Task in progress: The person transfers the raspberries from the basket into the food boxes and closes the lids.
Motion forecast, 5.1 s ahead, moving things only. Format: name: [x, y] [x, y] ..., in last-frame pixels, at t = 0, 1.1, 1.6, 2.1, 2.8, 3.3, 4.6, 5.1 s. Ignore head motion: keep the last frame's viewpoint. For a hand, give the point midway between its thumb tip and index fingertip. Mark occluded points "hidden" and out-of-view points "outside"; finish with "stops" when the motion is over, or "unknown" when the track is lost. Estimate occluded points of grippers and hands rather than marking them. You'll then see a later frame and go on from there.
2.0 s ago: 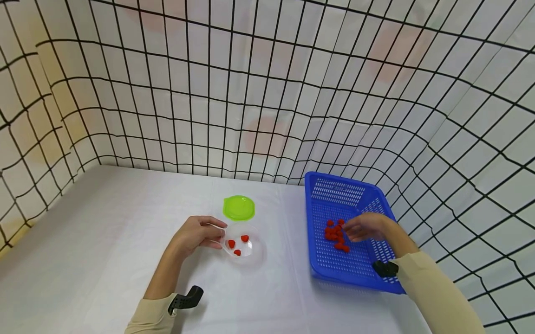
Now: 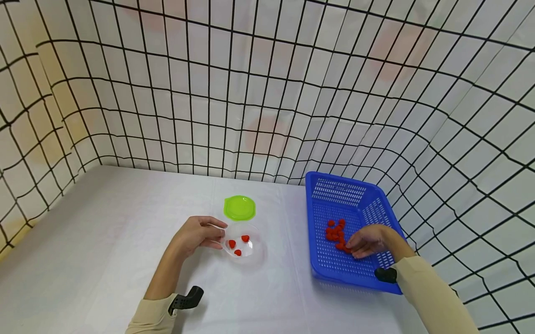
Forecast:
red raspberry: [347, 250] [347, 231] [318, 218] [313, 215] [313, 217] [312, 218] [267, 211] [249, 219]
right hand: [350, 246] [350, 227] [322, 215] [316, 211] [317, 213] [317, 214] [269, 206] [252, 215]

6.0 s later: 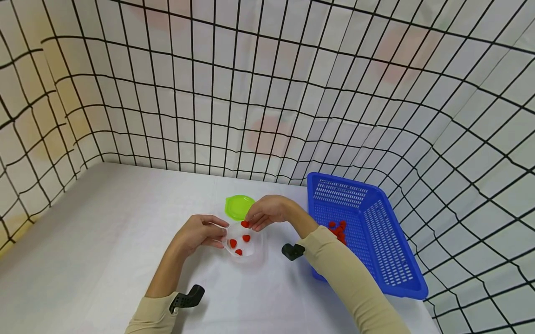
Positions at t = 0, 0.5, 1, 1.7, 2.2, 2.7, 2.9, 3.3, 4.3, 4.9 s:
red raspberry: [245, 224] [239, 238] stops
right hand: [249, 219] [250, 220] [250, 218] [280, 197] [313, 198] [337, 208] [343, 215] [349, 226] [347, 238] [345, 238]

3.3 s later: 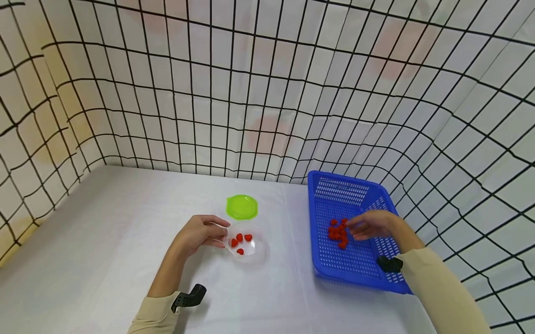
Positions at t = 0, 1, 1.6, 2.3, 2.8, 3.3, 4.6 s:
red raspberry: [344, 240] [344, 240] [345, 241] [347, 231] [327, 215] [297, 208] [247, 227]
right hand: [351, 224] [349, 236] [347, 236] [351, 225] [329, 212] [299, 205] [248, 223]

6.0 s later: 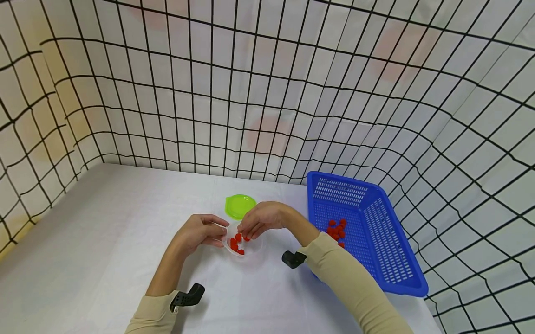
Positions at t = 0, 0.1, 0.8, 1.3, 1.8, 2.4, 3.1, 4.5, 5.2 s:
red raspberry: [341, 245] [341, 245] [341, 245] [341, 245] [341, 245] [341, 245] [341, 245] [342, 245] [343, 232]
right hand: [242, 230] [243, 229] [253, 215] [281, 202] [311, 200] [335, 214] [349, 234] [347, 242] [348, 227]

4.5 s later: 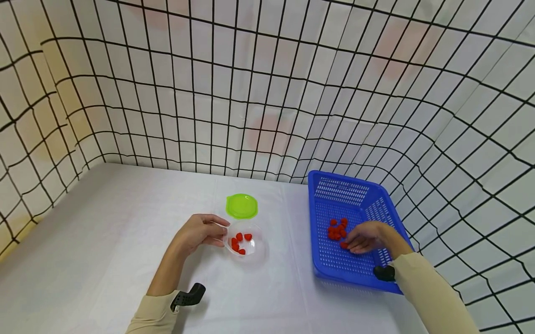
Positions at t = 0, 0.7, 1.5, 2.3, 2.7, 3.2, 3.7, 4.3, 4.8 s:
red raspberry: [344, 245] [345, 231] [324, 211] [279, 215] [263, 224] [253, 235] [251, 239] [250, 246] [252, 244]
right hand: [349, 241] [350, 227] [327, 208] [283, 211] [267, 220] [255, 230] [253, 234] stops

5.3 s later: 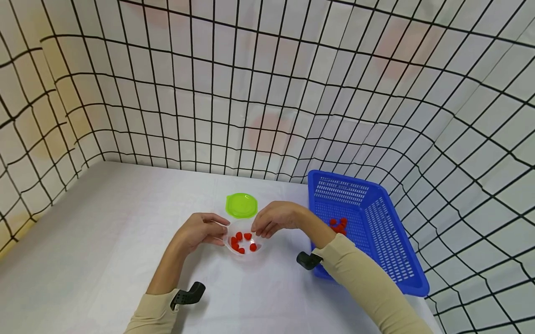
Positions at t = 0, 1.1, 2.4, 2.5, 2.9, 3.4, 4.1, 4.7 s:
right hand: [257, 229] [310, 208] [351, 224] [350, 225] [350, 230] [348, 231] [347, 232] [346, 220]

